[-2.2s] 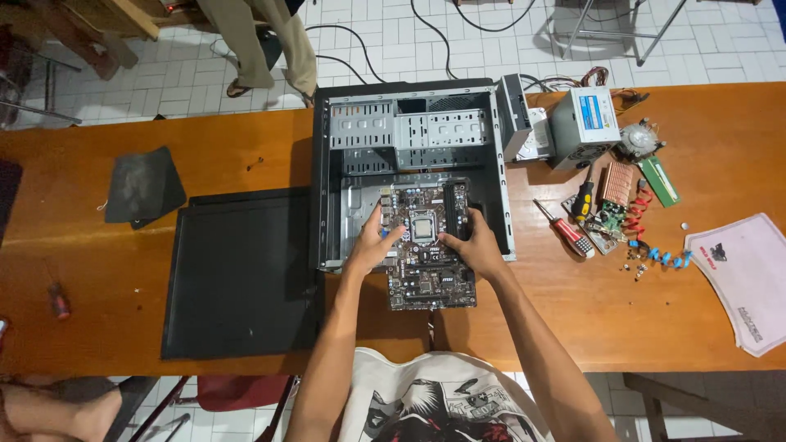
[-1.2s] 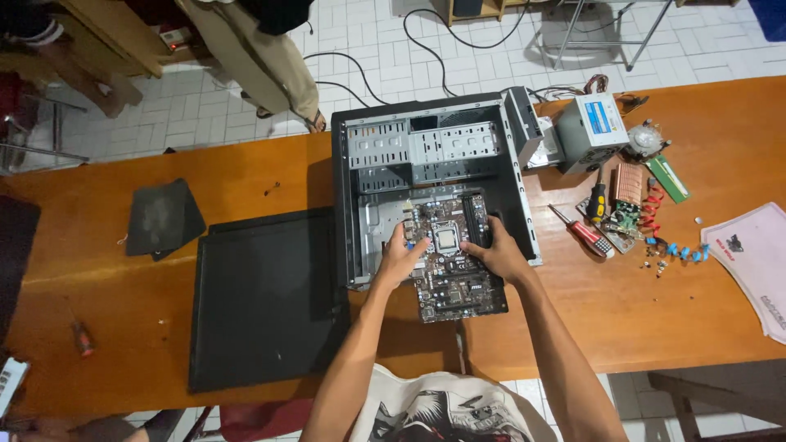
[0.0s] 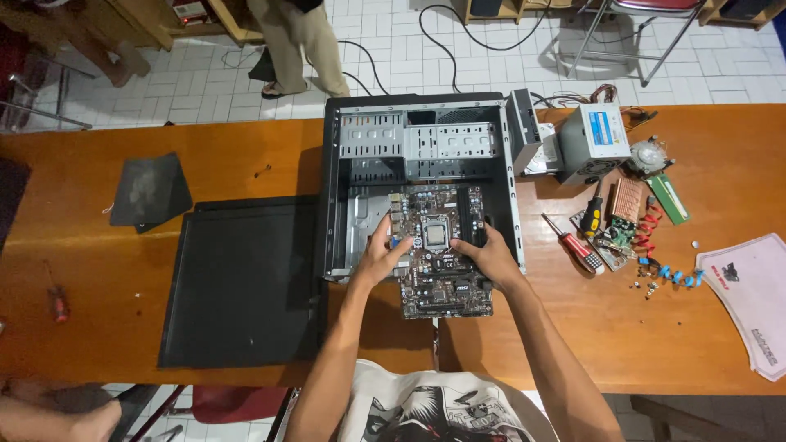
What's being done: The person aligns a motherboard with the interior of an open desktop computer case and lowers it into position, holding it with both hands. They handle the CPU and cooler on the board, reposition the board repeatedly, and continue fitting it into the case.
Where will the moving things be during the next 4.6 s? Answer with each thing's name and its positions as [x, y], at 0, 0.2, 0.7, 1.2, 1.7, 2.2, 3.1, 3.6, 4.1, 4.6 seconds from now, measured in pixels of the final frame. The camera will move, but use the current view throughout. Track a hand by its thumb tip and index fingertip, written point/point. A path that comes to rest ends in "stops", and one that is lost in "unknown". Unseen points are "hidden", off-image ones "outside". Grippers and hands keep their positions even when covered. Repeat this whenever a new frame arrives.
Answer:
dark brown motherboard: [442, 252] [442, 251] [440, 251] [438, 251] [437, 251] [436, 250] [487, 230] [526, 264] [495, 260] [433, 251]
left hand: [420, 237]/[397, 211] [420, 237]/[400, 208] [420, 232]/[396, 208] [409, 236]/[389, 214] [414, 231]/[392, 209] [412, 232]/[387, 211] [390, 215]/[402, 202] [390, 215]/[404, 206] [393, 214]/[404, 207] [372, 216]/[391, 220]
right hand: [447, 246]/[458, 235] [446, 246]/[459, 234] [442, 241]/[461, 225] [446, 242]/[463, 223] [442, 240]/[461, 220] [443, 242]/[461, 220] [487, 233]/[483, 232] [475, 242]/[468, 234] [464, 244]/[453, 234] [440, 235]/[459, 228]

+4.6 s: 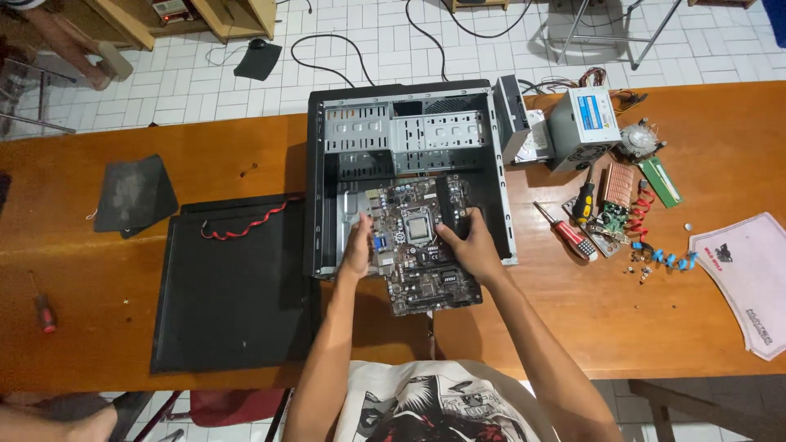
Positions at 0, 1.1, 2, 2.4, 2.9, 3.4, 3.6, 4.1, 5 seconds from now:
silver coin cell battery: [688, 227] [688, 227] [688, 227] [688, 227] [688, 227] hidden hidden hidden [481, 212]
left hand: [361, 212]/[382, 215] [389, 232]/[379, 213] [393, 232]/[376, 210] [391, 233]/[378, 211] [403, 226]/[378, 208] [404, 225]/[377, 211] [404, 225]/[377, 210] [403, 226]/[377, 211] [404, 235]/[393, 209]
right hand: [431, 229]/[450, 221] [439, 232]/[453, 216] [585, 237]/[590, 235] [600, 254]/[606, 254] [662, 233]/[687, 226] [671, 233]/[676, 243] [662, 231]/[668, 236] [672, 210]/[677, 215] [485, 218]/[488, 214]

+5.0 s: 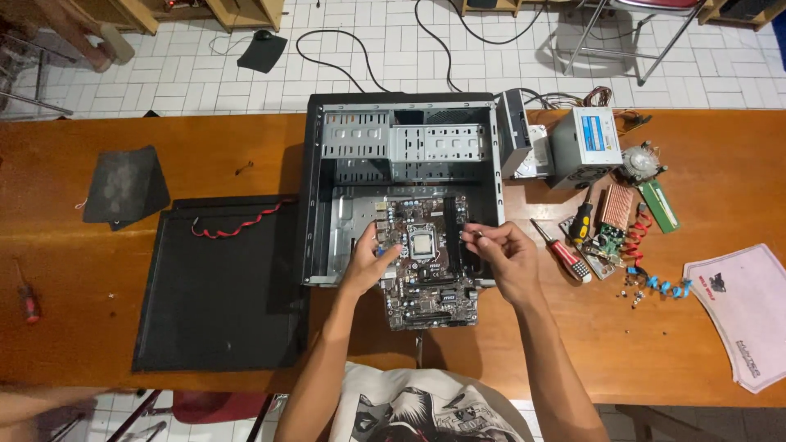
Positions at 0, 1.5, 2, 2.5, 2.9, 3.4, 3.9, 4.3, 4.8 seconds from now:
silver coin cell battery: [476, 235] [451, 246] [427, 267] [436, 255] [422, 269] stops
right hand: [481, 239]/[484, 234] [446, 257]/[452, 236] [430, 273]/[425, 268] [442, 255]/[441, 245] [429, 276]/[425, 266] [426, 278]/[420, 271] [420, 279]/[437, 278] stops

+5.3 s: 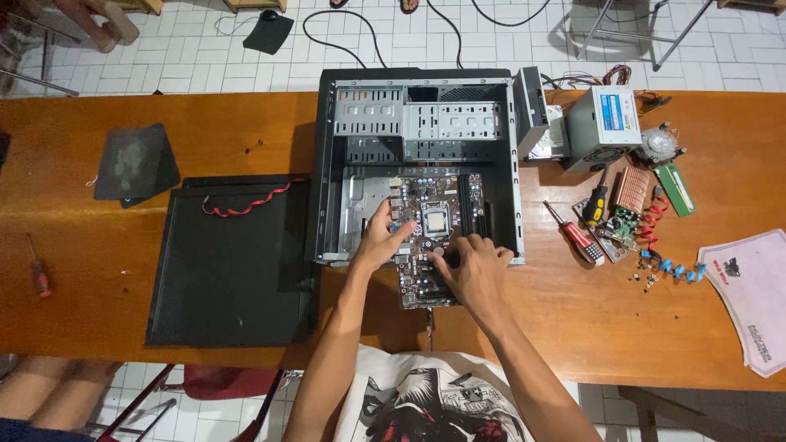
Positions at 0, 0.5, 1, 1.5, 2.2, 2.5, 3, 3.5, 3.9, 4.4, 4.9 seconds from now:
right hand: [434, 256]/[450, 253] [434, 254]/[447, 253] [435, 255]/[446, 254] [438, 270]/[441, 259] [434, 272]/[439, 254] [436, 273]/[440, 251] [436, 270]/[452, 241] [439, 265]/[440, 252] [456, 239]/[497, 197] [454, 235]/[484, 206] [447, 241]/[483, 205]

